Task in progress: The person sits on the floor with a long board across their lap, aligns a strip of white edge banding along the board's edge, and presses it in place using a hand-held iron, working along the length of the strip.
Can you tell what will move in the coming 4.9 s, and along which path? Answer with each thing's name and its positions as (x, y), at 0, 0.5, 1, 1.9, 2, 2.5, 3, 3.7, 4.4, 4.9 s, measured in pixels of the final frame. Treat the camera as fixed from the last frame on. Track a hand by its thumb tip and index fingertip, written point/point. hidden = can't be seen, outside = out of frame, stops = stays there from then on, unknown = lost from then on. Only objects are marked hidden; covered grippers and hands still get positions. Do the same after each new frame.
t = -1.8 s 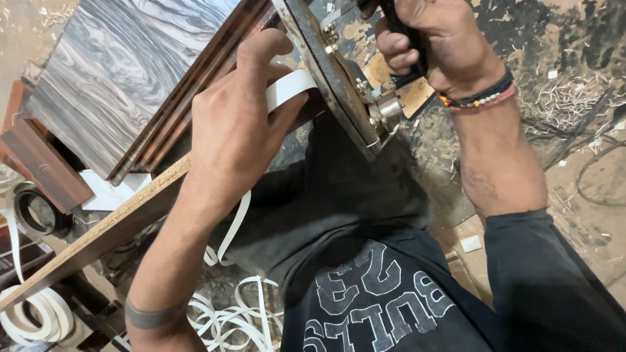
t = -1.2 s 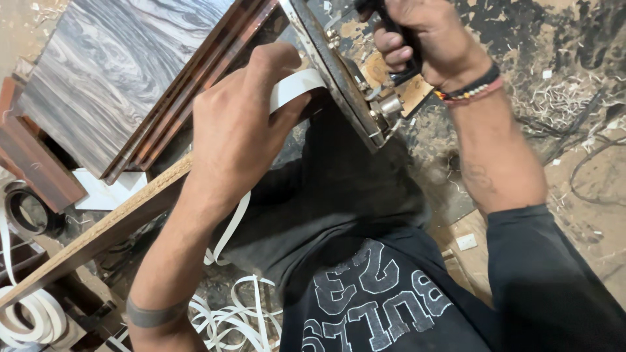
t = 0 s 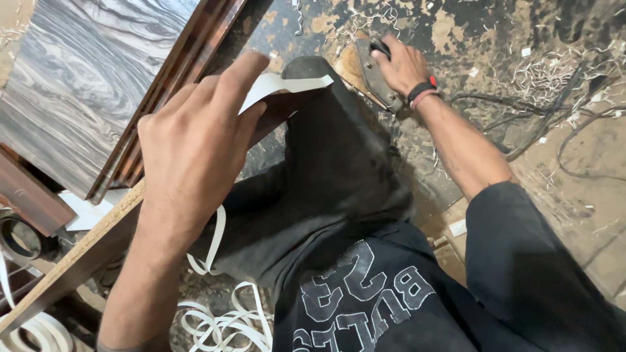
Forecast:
metal iron with black handle: (377, 73) (417, 44) stops
long brown laminated board: (115, 235) (111, 205) (109, 211) (80, 213) (83, 223) (78, 231) (50, 252) (59, 226) outside (6, 263)
white edge banding strip: (266, 86) (287, 34) (288, 58) (266, 38) (269, 37) (295, 44) (293, 55) (289, 38) stops
left hand: (266, 100)/(255, 56) (290, 58)/outside (317, 48)/(289, 16) (287, 22)/outside (283, 24)/outside (309, 37)/outside (285, 50)/(286, 43) (282, 37)/(267, 38) (285, 26)/(267, 35) (282, 39)/(259, 41)
right hand: (373, 52)/(382, 46) (363, 65)/(356, 43) (339, 66)/(332, 53) (313, 48)/(297, 41) (311, 29)/(298, 27) (313, 64)/(306, 45) (319, 62)/(306, 44) (309, 70)/(300, 45) (300, 68)/(291, 39) (301, 66)/(288, 40)

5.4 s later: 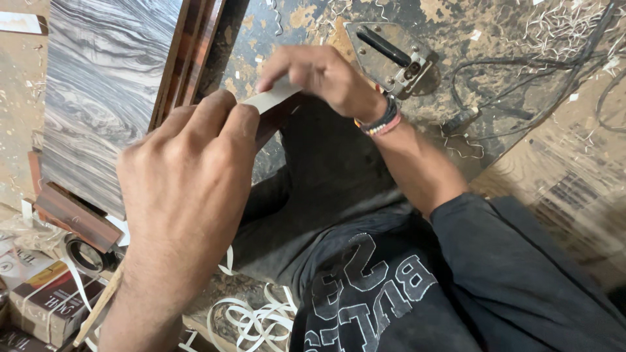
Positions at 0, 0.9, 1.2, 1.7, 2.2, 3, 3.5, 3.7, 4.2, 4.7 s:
long brown laminated board: (115, 282) (125, 279) (124, 282) (119, 287) (221, 150) (234, 146) (238, 148) (115, 263) (141, 256) (142, 261)
white edge banding strip: (266, 99) (252, 116) (270, 107) (262, 111) (190, 91) (208, 120) (216, 119) (217, 119) (249, 135) (248, 131)
left hand: (254, 128)/(230, 128) (246, 145)/(244, 126) (250, 137)/(248, 124) (248, 128)/(243, 124) (194, 128)/(135, 65) (213, 150)/(154, 107) (219, 153)/(165, 114) (228, 126)/(173, 96) (254, 148)/(209, 116) (252, 154)/(194, 122)
right hand: (296, 80)/(261, 87) (222, 80)/(182, 67) (287, 49)/(267, 50) (257, 73)/(215, 33) (285, 43)/(262, 31) (278, 50)/(254, 41) (260, 62)/(215, 26) (258, 53)/(196, 32) (310, 39)/(285, 43) (286, 39)/(241, 30)

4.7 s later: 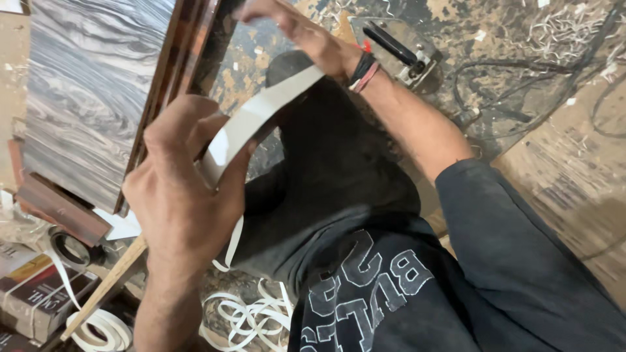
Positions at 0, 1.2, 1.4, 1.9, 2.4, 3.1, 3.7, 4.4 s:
long brown laminated board: (135, 254) (248, 139) (248, 139) (250, 136) (250, 138) (240, 139) (166, 210) (160, 209)
white edge banding strip: (246, 119) (232, 109) (230, 109) (232, 108) (229, 108) (225, 104) (153, 166) (186, 123)
left hand: (250, 144)/(191, 108) (230, 131)/(174, 99) (231, 135)/(176, 102) (233, 135)/(174, 94) (230, 134)/(171, 96) (231, 137)/(188, 98) (81, 242)/(68, 201) unknown
right hand: (285, 26)/(237, 15) (318, 53)/(308, 59) (320, 56)/(312, 61) (330, 49)/(327, 59) (331, 46)/(335, 56) (322, 41)/(314, 28) (277, 97)/(261, 75) (269, 90)/(253, 67)

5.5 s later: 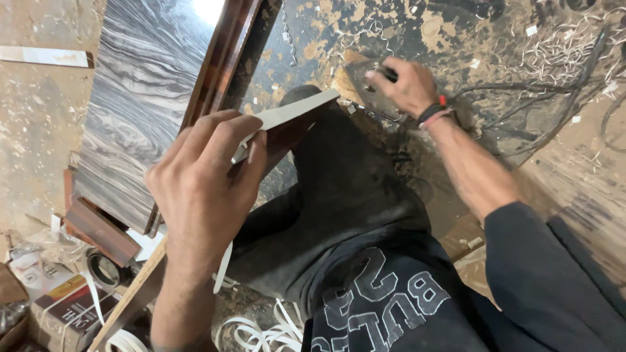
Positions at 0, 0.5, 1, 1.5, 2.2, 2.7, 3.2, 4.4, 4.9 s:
metal iron with black handle: (374, 83) (322, 102) (296, 96) (291, 95) (309, 87) (308, 83) (295, 86) (270, 107) (288, 102)
long brown laminated board: (152, 269) (149, 270) (150, 264) (154, 258) (154, 260) (156, 259) (137, 272) (146, 262) (149, 265)
white edge banding strip: (272, 117) (238, 143) (238, 140) (241, 142) (262, 125) (262, 122) (229, 155) (181, 225) (180, 223)
left hand: (256, 132)/(251, 126) (255, 152)/(211, 119) (261, 142)/(205, 116) (265, 139)/(212, 116) (276, 130)/(231, 112) (275, 130)/(230, 117) (259, 152)/(220, 125) (237, 150)/(210, 124) (244, 148)/(215, 129)
right hand: (369, 73)/(383, 75) (358, 73)/(346, 74) (337, 34)/(332, 50) (357, 24)/(345, 33) (361, 9)/(354, 31) (363, 10)/(361, 31) (357, 5)/(358, 32) (339, 18)/(339, 37) (343, 18)/(356, 40)

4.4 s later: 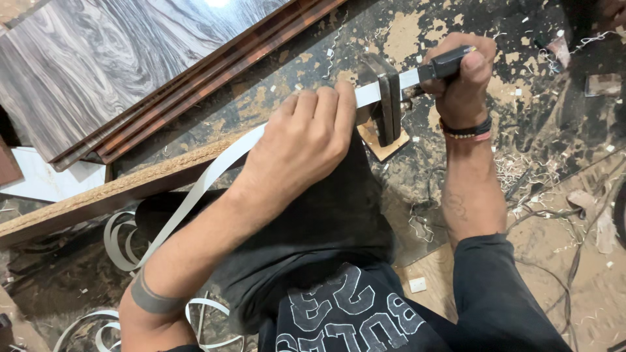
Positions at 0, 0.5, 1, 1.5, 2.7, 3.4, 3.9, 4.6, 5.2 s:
metal iron with black handle: (399, 90) (391, 96) (380, 126) (410, 137) stops
long brown laminated board: (176, 171) (177, 176) (207, 165) (218, 159) (203, 172) (210, 174) (221, 173) (222, 174) (229, 174)
white edge banding strip: (235, 152) (235, 149) (339, 87) (342, 84) (344, 95) (239, 163) (343, 102) (340, 106) (348, 101)
left hand: (336, 110)/(335, 74) (342, 111)/(335, 80) (318, 94)/(322, 66) (332, 93)/(327, 76) (337, 107)/(339, 84) (328, 119)/(326, 103) (334, 112)/(333, 92) (331, 119)/(335, 95) (339, 112)/(342, 89)
right hand: (479, 59)/(436, 72) (447, 61)/(427, 83) (381, 107)/(391, 117) (371, 108)/(373, 88) (342, 39)/(289, 46) (357, 56)/(297, 11) (356, 79)/(325, 61) (366, 30)/(291, 18) (367, 33)/(289, 48)

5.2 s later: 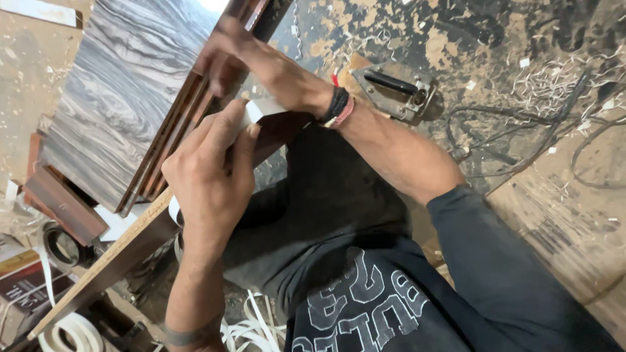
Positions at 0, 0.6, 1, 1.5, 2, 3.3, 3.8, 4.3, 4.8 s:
long brown laminated board: (149, 230) (157, 229) (162, 230) (155, 223) (150, 224) (147, 221) (146, 221) (142, 222) (149, 221)
white edge banding strip: (256, 110) (256, 110) (264, 117) (269, 118) (270, 115) stops
black power cord with plug: (497, 111) (497, 111) (497, 111) (488, 117) (478, 123) (371, 154) stops
left hand: (252, 124)/(242, 102) (250, 126)/(239, 108) (260, 129)/(248, 108) (267, 132)/(251, 112) (271, 129)/(253, 110) stops
right hand: (238, 36)/(200, 71) (290, 41)/(276, 68) (442, 87)/(444, 86) (443, 159)/(473, 142) (453, 116)/(454, 106) outside (432, 65)/(446, 69) (429, 61)/(442, 56) unknown

